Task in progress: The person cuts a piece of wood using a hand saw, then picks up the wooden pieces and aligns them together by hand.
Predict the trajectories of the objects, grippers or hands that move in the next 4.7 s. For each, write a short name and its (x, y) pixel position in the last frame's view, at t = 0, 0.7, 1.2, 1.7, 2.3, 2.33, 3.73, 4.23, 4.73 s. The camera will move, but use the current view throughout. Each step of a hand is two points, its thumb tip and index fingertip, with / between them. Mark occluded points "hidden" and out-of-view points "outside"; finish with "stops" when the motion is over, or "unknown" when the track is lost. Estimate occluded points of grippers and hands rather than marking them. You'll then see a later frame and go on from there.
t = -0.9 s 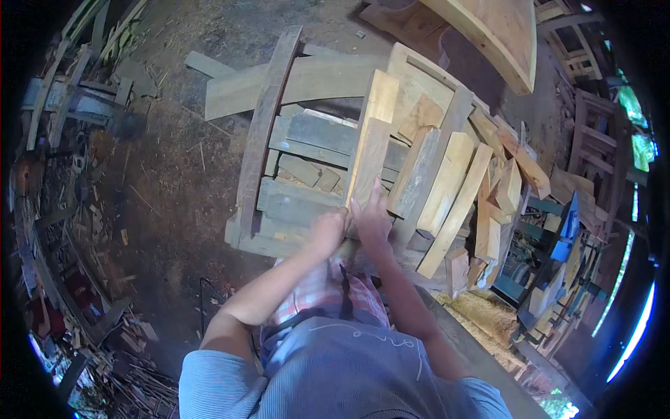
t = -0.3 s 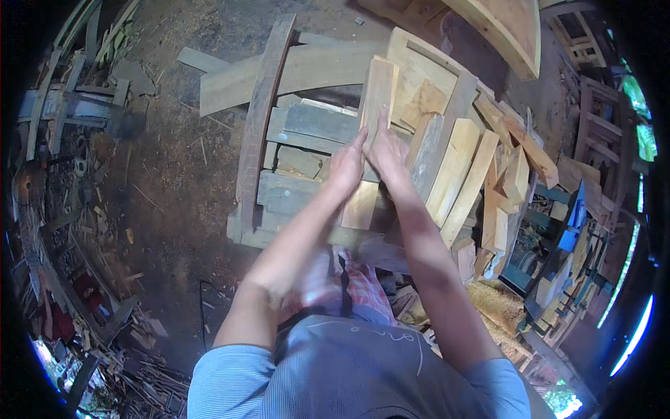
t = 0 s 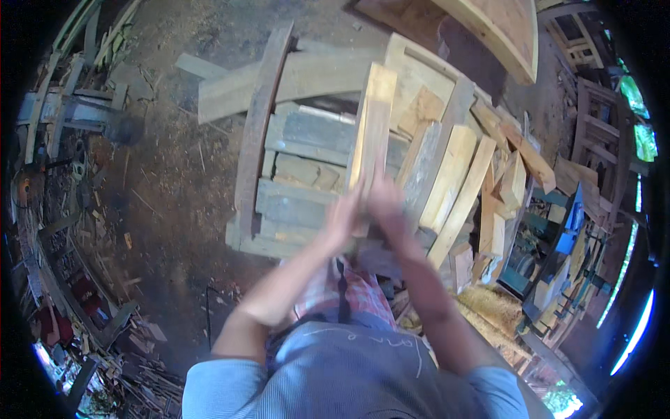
pale yellow wooden plank: (365, 149) (365, 149) (365, 149) (365, 149) (365, 149) (365, 149) (366, 148) (347, 144) (342, 145)
flat brown wooden block: (373, 157) (373, 178) (374, 157) (390, 118) (372, 159) (376, 147) (409, 171) (363, 157) (359, 176)
left hand: (354, 198)/(361, 169) (353, 214)/(362, 184) (358, 194)/(365, 167) (368, 168)/(371, 142) (362, 198)/(364, 167) (362, 201)/(363, 167) (346, 175)/(345, 173) (329, 169)/(332, 164) (333, 197)/(329, 196)
right hand: (364, 174)/(382, 142) (366, 191)/(384, 161) (367, 177)/(384, 141) (377, 152)/(392, 120) (370, 172)/(385, 141) (372, 172)/(385, 140) (403, 195)/(411, 173) (361, 175)/(367, 160) (344, 203)/(370, 180)

